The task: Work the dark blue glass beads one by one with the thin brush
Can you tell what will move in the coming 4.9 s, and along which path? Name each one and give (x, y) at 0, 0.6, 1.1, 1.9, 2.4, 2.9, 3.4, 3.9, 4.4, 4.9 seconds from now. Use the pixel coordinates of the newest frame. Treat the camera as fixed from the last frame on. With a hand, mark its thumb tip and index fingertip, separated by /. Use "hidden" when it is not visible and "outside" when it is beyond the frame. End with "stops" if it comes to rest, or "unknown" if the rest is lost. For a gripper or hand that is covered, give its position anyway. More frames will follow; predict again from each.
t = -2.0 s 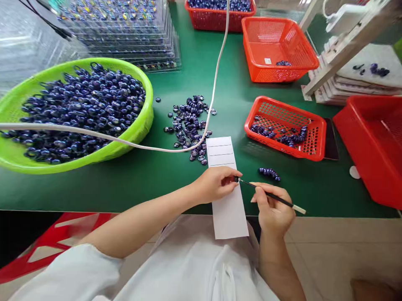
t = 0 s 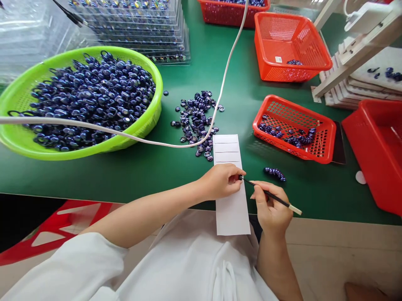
thin black brush with pale end: (273, 196) (273, 198) (312, 202) (311, 202) (262, 189) (248, 184) (249, 185) (248, 185) (261, 188) (291, 193)
left hand: (238, 181)/(246, 176) (239, 182)/(246, 176) (207, 148)/(210, 127) (263, 174)/(266, 169) (210, 184)/(220, 183) (210, 186)/(216, 186) (210, 186)/(216, 186) (210, 186)/(216, 186) (211, 184)/(216, 179) (246, 178)/(244, 174)
right hand: (256, 189)/(257, 185) (256, 190)/(257, 185) (300, 190)/(302, 192) (299, 191)/(301, 192) (248, 185)/(249, 184) (234, 181)/(237, 182) (236, 182)/(239, 183) (235, 182)/(238, 182) (250, 183)/(252, 184) (282, 185)/(283, 186)

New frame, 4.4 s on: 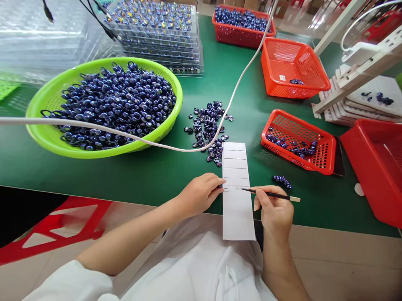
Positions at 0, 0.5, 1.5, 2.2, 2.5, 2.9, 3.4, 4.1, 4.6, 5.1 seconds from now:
thin black brush with pale end: (270, 194) (298, 200) (292, 202) (284, 203) (282, 203) (282, 203) (283, 202) (290, 205) (287, 204) (285, 204)
left hand: (222, 188)/(227, 184) (257, 184)/(254, 181) (254, 194)/(257, 179) (243, 192)/(258, 180) (243, 192)/(258, 179) (242, 193)/(259, 180) (247, 197)/(259, 182) (250, 189)/(255, 185) stops
right hand: (260, 189)/(261, 190) (290, 192)/(290, 194) (278, 195)/(280, 196) (267, 197)/(270, 197) (265, 198)/(268, 196) (264, 197)/(267, 196) (266, 196)/(269, 196) (273, 197)/(276, 197) (270, 197)/(274, 196) (269, 196)/(271, 196)

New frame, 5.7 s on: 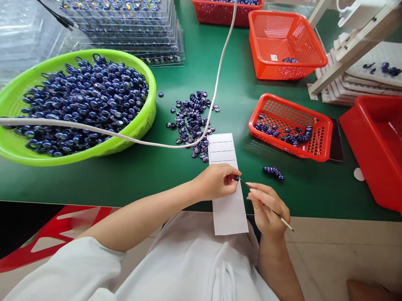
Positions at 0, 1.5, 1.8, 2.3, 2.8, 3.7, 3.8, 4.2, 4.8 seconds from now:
thin black brush with pale end: (269, 207) (269, 202) (292, 201) (311, 202) (309, 202) (247, 188) stops
left hand: (234, 182)/(241, 177) (234, 183)/(242, 178) (212, 161)/(221, 154) (261, 175)/(268, 165) (261, 169)/(266, 167) (201, 190)/(214, 190) stops
right hand: (252, 197)/(251, 193) (252, 193)/(252, 188) (276, 191)/(279, 189) (302, 191)/(301, 191) (298, 190)/(299, 190) (233, 187)/(235, 186) stops

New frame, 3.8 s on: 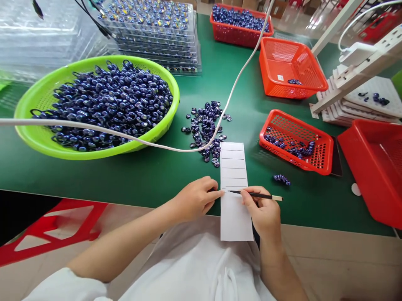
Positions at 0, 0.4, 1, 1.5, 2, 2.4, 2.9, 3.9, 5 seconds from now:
thin black brush with pale end: (255, 195) (254, 196) (255, 196) (267, 199) (288, 205) (288, 202) (289, 203) (282, 202) (279, 204)
left hand: (214, 195)/(225, 194) (215, 195)/(225, 193) (215, 194)/(224, 193) (213, 195)/(224, 194) (250, 185)/(258, 187) (256, 191)/(261, 187) (250, 189)/(254, 184) (247, 189)/(253, 183) (245, 190)/(250, 185)
right hand: (243, 192)/(244, 192) (242, 193)/(242, 193) (242, 193)/(243, 193) (254, 194)/(254, 194) (289, 205)/(282, 202) (283, 201)/(278, 198) (284, 201)/(280, 199) (269, 195)/(271, 195) (264, 198)/(265, 195)

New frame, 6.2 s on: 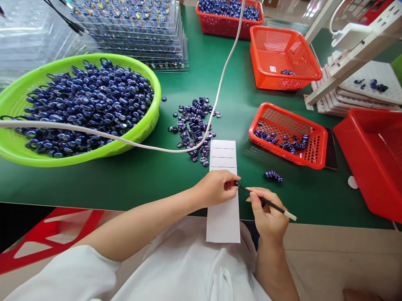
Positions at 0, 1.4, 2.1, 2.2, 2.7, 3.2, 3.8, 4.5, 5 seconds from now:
thin black brush with pale end: (268, 202) (291, 212) (302, 215) (301, 215) (270, 197) (245, 193) (242, 193) (246, 194) (278, 200)
left hand: (234, 187)/(241, 182) (211, 158)/(217, 142) (264, 176)/(266, 173) (262, 174)/(264, 171) (204, 191)/(213, 190) (207, 202)/(215, 198) (204, 200)/(213, 196) (204, 200)/(212, 196) (227, 186)/(232, 186)
right hand: (253, 196)/(253, 194) (278, 201)/(280, 202) (294, 205)/(296, 208) (294, 205)/(295, 206) (254, 192)/(254, 190) (232, 191)/(234, 191) (229, 191)/(230, 192) (233, 191)/(234, 191) (268, 192)/(271, 195)

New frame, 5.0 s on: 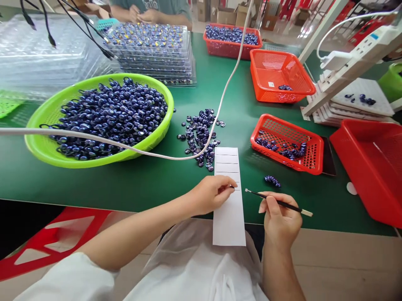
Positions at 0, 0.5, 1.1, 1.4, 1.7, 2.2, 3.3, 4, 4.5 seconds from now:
thin black brush with pale end: (280, 202) (276, 200) (273, 203) (272, 202) (272, 202) (270, 204) (269, 204) (269, 205) (272, 203)
left hand: (232, 189)/(236, 189) (240, 192)/(244, 187) (240, 192)/(244, 188) (240, 193)/(244, 188) (240, 193)/(244, 188) (238, 193)/(242, 189) stops
right hand: (269, 195)/(272, 198) (265, 193)/(266, 194) (260, 197)/(261, 197) (258, 196)/(258, 196) (258, 196)/(257, 195) (255, 198)/(256, 196) (256, 199)/(256, 194) (254, 199)/(254, 195) (259, 196)/(259, 195)

